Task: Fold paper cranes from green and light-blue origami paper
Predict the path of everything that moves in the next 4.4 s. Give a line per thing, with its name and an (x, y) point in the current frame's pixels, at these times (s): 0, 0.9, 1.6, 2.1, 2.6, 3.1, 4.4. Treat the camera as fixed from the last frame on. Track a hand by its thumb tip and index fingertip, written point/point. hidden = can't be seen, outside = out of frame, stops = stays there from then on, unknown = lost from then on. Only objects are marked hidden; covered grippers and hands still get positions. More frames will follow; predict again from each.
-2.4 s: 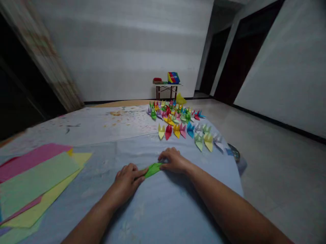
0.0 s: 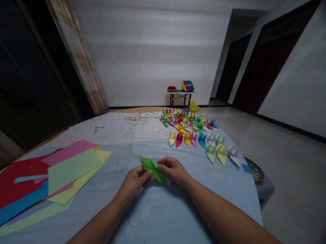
green folded origami paper: (154, 170) (154, 167) (151, 163) (152, 162) (151, 160) (152, 160) (155, 166)
left hand: (155, 171)/(155, 170) (158, 167)/(158, 166) (152, 164)/(153, 160) (153, 165)/(153, 164) (153, 164)/(154, 163) (153, 166)/(155, 163) (154, 166)/(153, 165)

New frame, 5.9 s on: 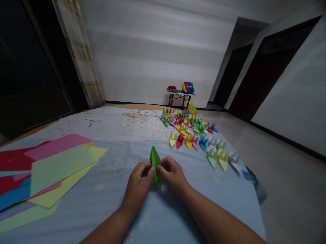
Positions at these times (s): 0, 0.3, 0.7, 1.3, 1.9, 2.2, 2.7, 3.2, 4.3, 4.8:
green folded origami paper: (156, 167) (156, 168) (160, 179) (163, 184) (163, 183) (164, 183) (163, 183) (163, 184) stops
left hand: (154, 168)/(156, 167) (153, 167)/(150, 160) (158, 174)/(155, 166) (162, 187)/(166, 182) (159, 192)/(166, 181) (159, 193)/(167, 184) (159, 193)/(168, 184) (161, 192)/(168, 185) (159, 188)/(166, 181) (159, 187)/(166, 182)
right hand: (157, 167)/(160, 167) (157, 166)/(160, 165) (160, 175)/(161, 166) (164, 179)/(166, 172) (163, 176)/(167, 172) (162, 173)/(167, 168) (160, 161)/(165, 160) (162, 162)/(168, 161) (165, 196)/(170, 178) (167, 215)/(168, 182)

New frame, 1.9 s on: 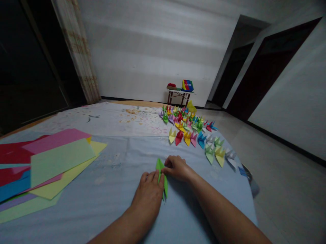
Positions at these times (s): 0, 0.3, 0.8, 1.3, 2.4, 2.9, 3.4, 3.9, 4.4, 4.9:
left hand: (159, 186)/(165, 175) (159, 187)/(166, 178) (159, 186)/(167, 178) (161, 185)/(168, 179) (159, 181)/(165, 175) (159, 181)/(165, 176) (158, 178)/(165, 176) (159, 181)/(165, 176) (159, 181)/(166, 175) (156, 182)/(167, 175)
right hand: (162, 170)/(166, 167) (161, 168)/(166, 164) (159, 157)/(165, 155) (161, 157)/(167, 156) (164, 189)/(169, 172) (166, 207)/(168, 176) (157, 183)/(164, 179) (159, 196)/(166, 182) (163, 207)/(167, 186) (172, 185)/(162, 178)

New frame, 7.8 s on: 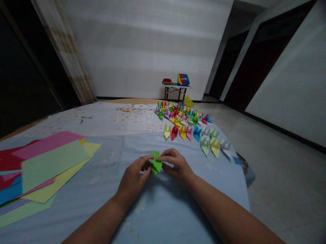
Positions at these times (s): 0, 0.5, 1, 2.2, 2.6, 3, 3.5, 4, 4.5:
green folded origami paper: (156, 163) (155, 164) (152, 164) (149, 167) (151, 169) (153, 167) (154, 166) (154, 168) (155, 171)
left hand: (152, 168)/(155, 157) (150, 159)/(154, 159) (154, 163)/(155, 158) (153, 163)/(154, 160) stops
right hand: (162, 165)/(156, 160) (161, 166)/(155, 162) (160, 168)/(154, 164) (154, 173)/(153, 171) (156, 172)/(155, 170) (157, 168)/(159, 167) (162, 163)/(159, 156) (160, 162)/(158, 163) (159, 167)/(158, 168)

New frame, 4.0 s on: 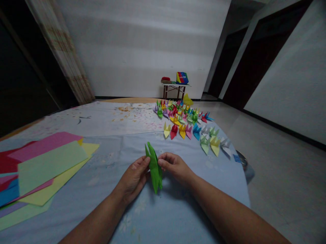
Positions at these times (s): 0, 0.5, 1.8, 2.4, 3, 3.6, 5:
green folded origami paper: (154, 167) (154, 171) (156, 167) (153, 169) (152, 171) (152, 172) (160, 170)
left hand: (152, 159)/(156, 158) (153, 160)/(156, 161) (156, 163)/(158, 162) (155, 163)/(154, 164) (155, 164)/(154, 166) (156, 165)/(154, 167) (162, 169)/(162, 165)
right hand: (159, 162)/(158, 163) (159, 166)/(158, 168) (158, 162)/(161, 164) (161, 174)/(154, 170) (160, 187)/(152, 174) (160, 189)/(154, 177) (161, 163)/(162, 165)

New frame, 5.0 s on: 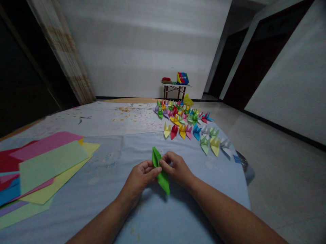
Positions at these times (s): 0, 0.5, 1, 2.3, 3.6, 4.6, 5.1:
green folded origami paper: (160, 170) (159, 170) (159, 169) (162, 180) (161, 188) stops
left hand: (162, 169)/(162, 165) (160, 167)/(163, 163) (159, 165)/(161, 164) (163, 169)/(166, 168) (165, 178)/(165, 183) stops
right hand: (161, 163)/(162, 165) (161, 162)/(163, 164) (160, 161)/(162, 161) (166, 156)/(164, 161) (167, 166)/(169, 166) stops

